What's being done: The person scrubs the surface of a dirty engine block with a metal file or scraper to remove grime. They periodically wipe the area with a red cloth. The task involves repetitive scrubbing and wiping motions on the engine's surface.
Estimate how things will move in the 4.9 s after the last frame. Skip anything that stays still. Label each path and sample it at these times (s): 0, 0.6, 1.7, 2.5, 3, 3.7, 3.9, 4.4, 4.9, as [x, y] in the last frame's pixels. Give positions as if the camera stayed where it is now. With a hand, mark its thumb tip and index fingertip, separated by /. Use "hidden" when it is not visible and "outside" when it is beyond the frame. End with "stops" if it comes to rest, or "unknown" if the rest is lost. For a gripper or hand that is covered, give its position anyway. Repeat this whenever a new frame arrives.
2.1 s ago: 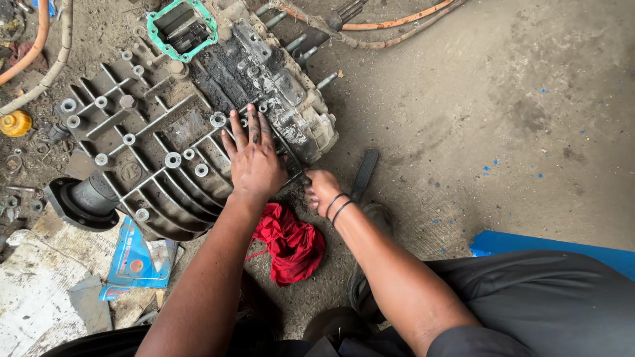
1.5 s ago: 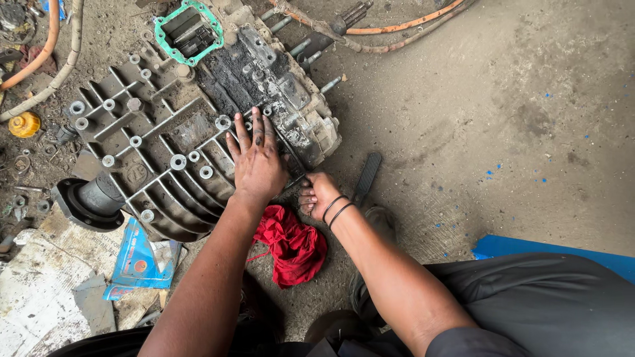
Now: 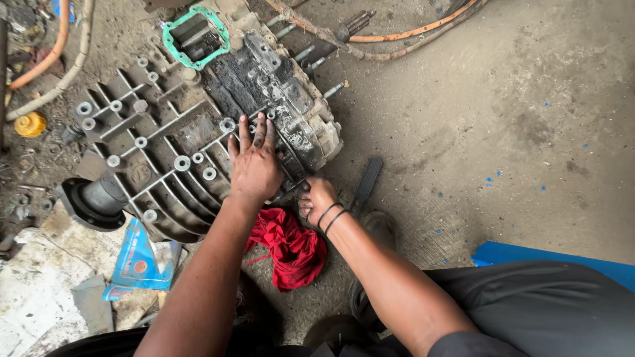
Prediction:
small metal scraper: [305, 185] [303, 172] [318, 170] [315, 175] [314, 177] [316, 176] [319, 175] [316, 169] [321, 175]
right hand: [309, 178]/[310, 186] [306, 170]/[306, 183] [321, 179]/[322, 177] [320, 182]/[320, 182] [315, 180]/[313, 183] [317, 180]/[317, 188] [318, 174]/[324, 182] [317, 172]/[324, 174] [321, 176]/[327, 183]

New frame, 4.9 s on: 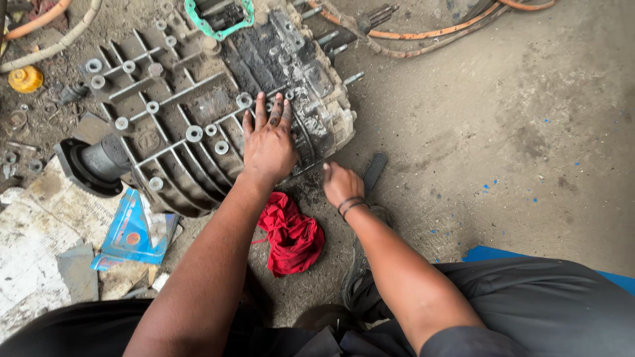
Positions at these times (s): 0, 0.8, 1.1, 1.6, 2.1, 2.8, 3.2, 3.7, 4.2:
small metal scraper: [325, 166] [322, 162] [320, 167] [321, 163] [323, 160] [322, 166] [319, 163] [322, 163] [326, 152]

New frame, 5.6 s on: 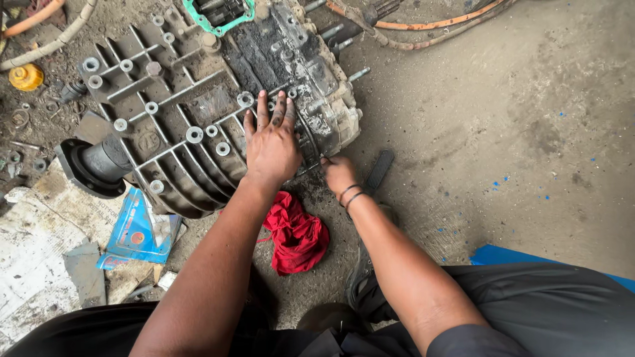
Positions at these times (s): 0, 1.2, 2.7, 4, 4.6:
small metal scraper: [324, 161] [343, 167] [323, 165] [344, 152] [334, 157]
right hand: [322, 156]/[324, 164] [337, 168]/[347, 167] [322, 167]/[320, 168] [342, 154]/[341, 158] [330, 158]/[329, 158]

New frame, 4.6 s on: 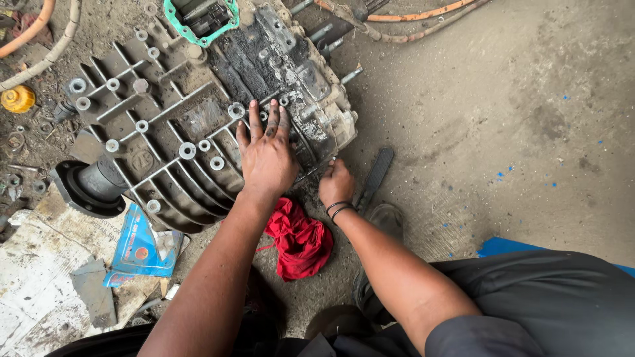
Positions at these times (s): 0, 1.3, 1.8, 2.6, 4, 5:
small metal scraper: [332, 163] [334, 192] [330, 179] [308, 168] [306, 181] [315, 166]
red cloth: [300, 241] [276, 236] [304, 237] [301, 240] [306, 237] [301, 241]
left hand: [281, 152]/[279, 106] [287, 250]/[287, 245] [296, 239]/[297, 234] [288, 213]/[283, 207] [302, 213]/[300, 204] [306, 203]/[300, 197]
right hand: [329, 164]/[328, 163] [328, 194]/[332, 194] [330, 183]/[328, 184] [308, 172]/[310, 174] [311, 185]/[307, 188] [317, 169]/[319, 171]

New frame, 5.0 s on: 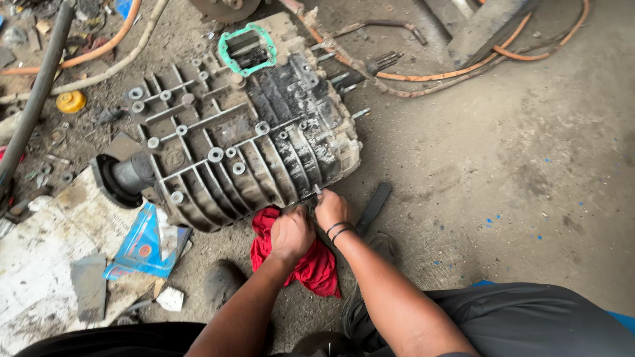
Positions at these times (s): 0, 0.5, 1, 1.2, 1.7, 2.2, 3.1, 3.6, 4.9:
left hand: [308, 222]/[303, 216] [290, 181]/[284, 187] [294, 183]/[287, 188] [294, 183]/[287, 188] [291, 184]/[284, 187] [291, 187]/[287, 185] stops

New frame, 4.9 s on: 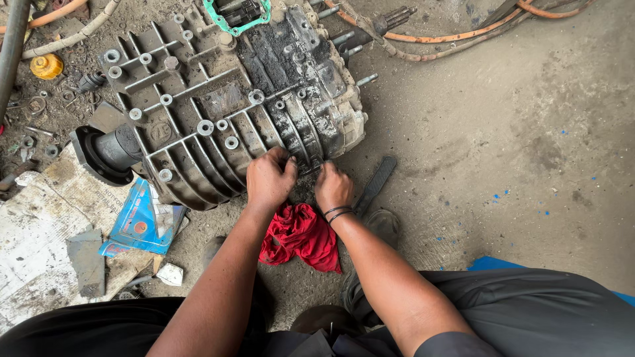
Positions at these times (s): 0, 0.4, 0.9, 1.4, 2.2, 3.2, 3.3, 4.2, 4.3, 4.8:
small metal scraper: [322, 167] [315, 164] [315, 172] [321, 166] [311, 171] [316, 168] [321, 166] [318, 159] [311, 157] [319, 146]
right hand: [323, 168]/[324, 169] [320, 167]/[320, 170] [316, 172]/[318, 177] [322, 169]/[323, 171] [312, 169]/[314, 176] [320, 168]/[320, 174] [322, 167]/[321, 175] [319, 160]/[318, 163] [315, 159]/[315, 165] [318, 146]/[320, 157]

